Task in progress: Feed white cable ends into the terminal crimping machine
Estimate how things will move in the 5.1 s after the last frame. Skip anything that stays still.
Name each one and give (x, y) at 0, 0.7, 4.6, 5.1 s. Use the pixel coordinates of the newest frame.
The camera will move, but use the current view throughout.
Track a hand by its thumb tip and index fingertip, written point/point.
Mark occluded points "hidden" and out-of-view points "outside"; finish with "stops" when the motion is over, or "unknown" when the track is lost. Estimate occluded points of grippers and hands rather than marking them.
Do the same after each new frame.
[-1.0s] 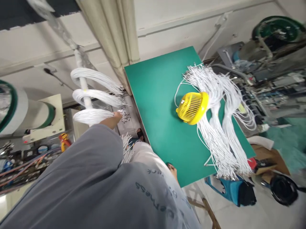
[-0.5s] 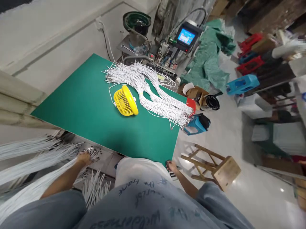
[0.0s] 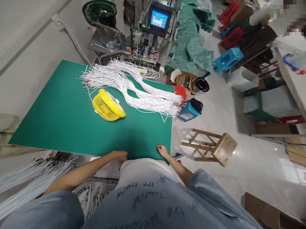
white cable bundle with yellow tape: (126, 95) (129, 93) (266, 194) outside
left hand: (133, 152)/(133, 149) (135, 134)/(136, 129) (224, 200)/(219, 206) outside
right hand: (157, 144)/(158, 144) (130, 96)/(132, 94) (271, 210)/(250, 209) unknown

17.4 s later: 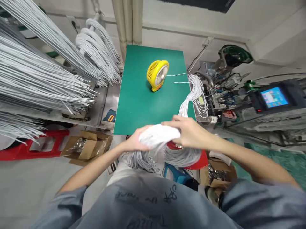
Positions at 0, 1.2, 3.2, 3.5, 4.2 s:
white cable bundle with yellow tape: (165, 134) (139, 92) (126, 91) stops
left hand: (152, 152)/(156, 129) (125, 113)/(118, 109) unknown
right hand: (173, 137)/(162, 126) (151, 101)/(153, 97) unknown

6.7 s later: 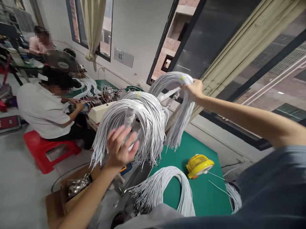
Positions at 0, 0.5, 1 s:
white cable bundle with yellow tape: (183, 78) (226, 140) outside
left hand: (136, 141)/(136, 133) (137, 115)/(140, 108) outside/(222, 224)

